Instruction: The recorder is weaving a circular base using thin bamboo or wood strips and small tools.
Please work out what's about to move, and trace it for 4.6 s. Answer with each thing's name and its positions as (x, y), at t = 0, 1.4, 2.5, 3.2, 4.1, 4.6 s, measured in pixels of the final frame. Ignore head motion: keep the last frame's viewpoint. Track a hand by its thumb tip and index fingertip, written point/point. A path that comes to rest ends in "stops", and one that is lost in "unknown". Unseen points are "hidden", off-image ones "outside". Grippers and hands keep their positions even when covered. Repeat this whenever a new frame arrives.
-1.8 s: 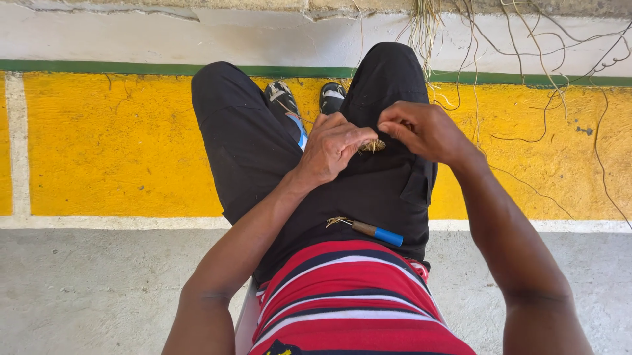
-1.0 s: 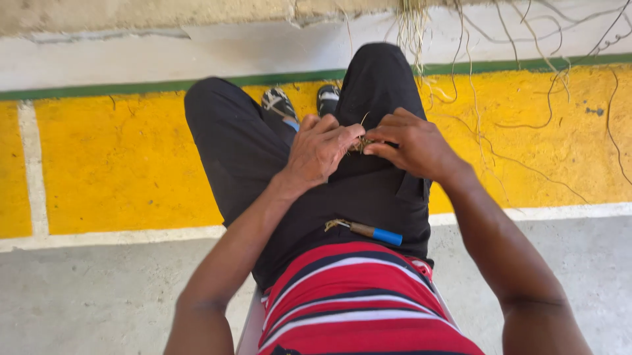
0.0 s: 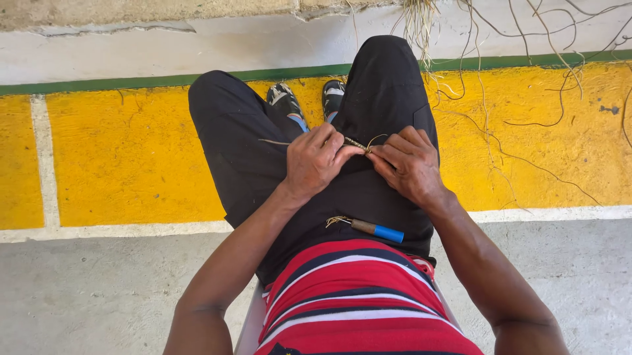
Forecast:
left hand: (360, 152)/(339, 145) (360, 140)/(371, 131) (359, 145)/(373, 134) (360, 149)/(376, 143) (365, 146)/(365, 140) (356, 151)/(371, 137)
right hand: (370, 159)/(376, 151) (383, 143)/(380, 139) (368, 146)/(377, 123) (377, 137)/(370, 131) (374, 136)/(379, 139) (372, 147)/(373, 138)

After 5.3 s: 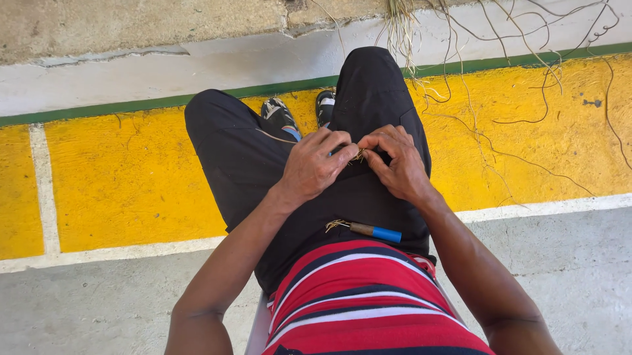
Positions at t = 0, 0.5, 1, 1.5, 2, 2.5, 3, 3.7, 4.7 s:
small round woven base: (357, 155) (355, 152) (339, 136) (353, 142) (354, 143) (352, 142) (339, 136) (313, 131) (300, 132)
blue-handled awl: (373, 232) (373, 232) (373, 236) (377, 169) (368, 161) (365, 160) (355, 176) (332, 167) (315, 166)
left hand: (349, 157)/(355, 150) (356, 154)/(351, 144) (338, 135)/(331, 129) (348, 142)/(344, 134) (348, 145)/(346, 137) (345, 148)/(347, 142) (333, 140)/(332, 138) (311, 132)/(294, 128) (296, 141)/(296, 132)
right hand: (364, 154)/(363, 147) (365, 152)/(362, 144) (369, 245)/(367, 228) (366, 169)/(365, 146) (367, 165)/(364, 148) (365, 166)/(360, 150) (360, 162)/(357, 145) (327, 135)/(322, 124) outside

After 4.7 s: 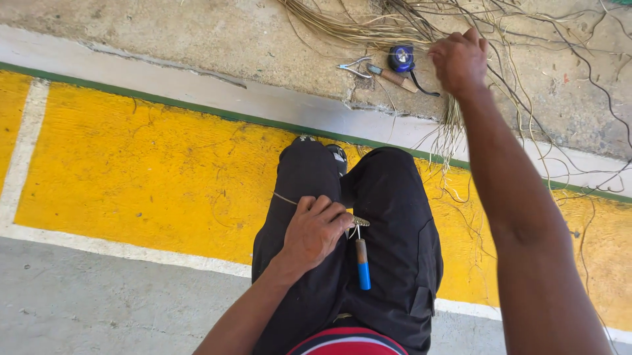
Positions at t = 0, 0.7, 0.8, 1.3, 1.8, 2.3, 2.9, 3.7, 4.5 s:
small round woven base: (357, 221) (355, 235) stops
blue-handled awl: (362, 261) (351, 280) stops
wooden-handled knife: (393, 78) (393, 78) (393, 78) (393, 78) (393, 78) (393, 78) (387, 82) (391, 216) (408, 206)
long thin bamboo strip: (410, 42) (427, 272) (403, 217) (383, 247) (381, 251) (310, 300) (287, 326) (316, 340) (313, 335)
left hand: (349, 227)/(351, 218) (368, 207)/(366, 193) (383, 198)/(380, 187) (321, 135)/(324, 137) (307, 133)/(310, 134) (313, 164)/(320, 159) (329, 196)/(341, 197) (372, 213)/(377, 230) (368, 224)/(372, 244)
right hand: (437, 53)/(434, 53) (432, 168)/(426, 168) (397, 193)/(391, 192) (430, 313)/(427, 311) (453, 341)/(450, 346) (457, 192)/(454, 188) (388, 91)/(393, 78) (391, 219)/(392, 200) (407, 207)/(416, 189)

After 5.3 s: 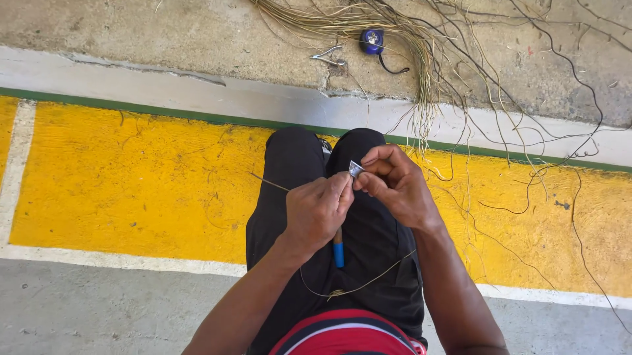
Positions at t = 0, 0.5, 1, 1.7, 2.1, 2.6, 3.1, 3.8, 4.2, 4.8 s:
wooden-handled knife: (358, 171) (368, 165) (362, 168) (360, 184) (370, 184) (361, 186) (364, 192) (364, 190) (368, 188) (385, 199)
long thin bamboo strip: (311, 292) (311, 293) (311, 295) (298, 286) (294, 291) (305, 308) (304, 311) (302, 309) (302, 309) (308, 268)
left hand: (350, 184)/(346, 175) (345, 188)/(342, 177) (342, 186)/(339, 175) (335, 187)/(336, 189) (341, 204)/(340, 209) (343, 201)/(346, 211) (342, 209)/(344, 219) (342, 210)/(345, 220) (343, 213)/(346, 223) (344, 202)/(341, 211)
right hand: (363, 178)/(365, 160) (374, 171)/(374, 157) (365, 174)/(366, 162) (360, 190)/(355, 166) (371, 183)/(365, 178) (363, 197)/(363, 176) (368, 204)/(367, 185) (368, 203)/(370, 182) (374, 201)/(378, 183) (369, 182)/(365, 171)

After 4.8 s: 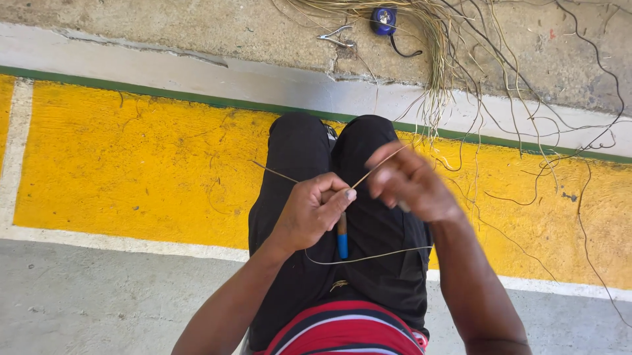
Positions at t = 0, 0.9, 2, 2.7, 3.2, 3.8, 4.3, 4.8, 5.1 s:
small round woven base: (346, 197) (346, 197) (354, 191) (373, 191) (365, 204) (365, 205) (364, 205) (366, 201) (370, 199)
blue-handled awl: (343, 236) (343, 236) (370, 234) (391, 275) (386, 290) stops
wooden-handled knife: (398, 200) (369, 55) (457, 120) (457, 120) (457, 120) hidden hidden hidden hidden
long thin bamboo strip: (312, 260) (288, 273) hidden (386, 223) (430, 193) (433, 217) (435, 209) (425, 190) (408, 233)
left hand: (351, 194)/(348, 204) (310, 199)/(314, 206) (352, 195)/(352, 188) (376, 194)/(375, 189) (369, 202)/(368, 196) (369, 201)/(368, 197) (368, 201)/(367, 198) (371, 202)/(370, 196) (370, 202)/(376, 192)
right hand: (379, 175)/(374, 163) (374, 65)/(376, 57) (473, 221)/(464, 221) (398, 260)/(397, 258) (386, 226)/(390, 224) (383, 220)/(388, 218) (382, 217)/(387, 216) (377, 210)/(382, 207) (377, 206)/(382, 198)

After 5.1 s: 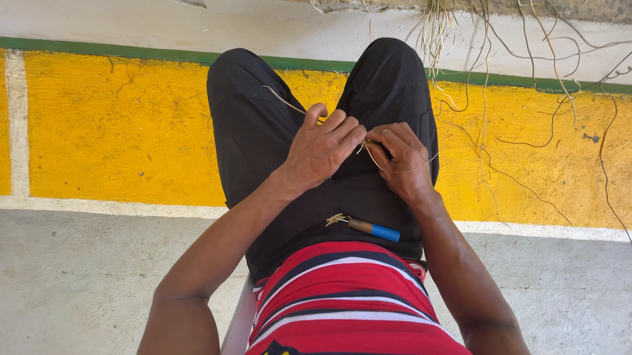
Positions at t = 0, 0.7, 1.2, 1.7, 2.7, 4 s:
small round woven base: (362, 142) (359, 147) (359, 149) (363, 145) (365, 151) (363, 158)
long thin bamboo strip: (400, 173) (379, 181) (382, 177) (382, 178) (414, 161) hidden
left hand: (356, 141)/(362, 129) (356, 152)/(352, 141) (356, 151)/(350, 144) (363, 148)/(360, 142) (366, 151)/(366, 147) (362, 159)/(364, 156)
right hand: (367, 147)/(370, 137) (367, 155)/(370, 147) (372, 158)/(371, 148) (375, 147)/(377, 143) (391, 95)/(391, 96) unknown

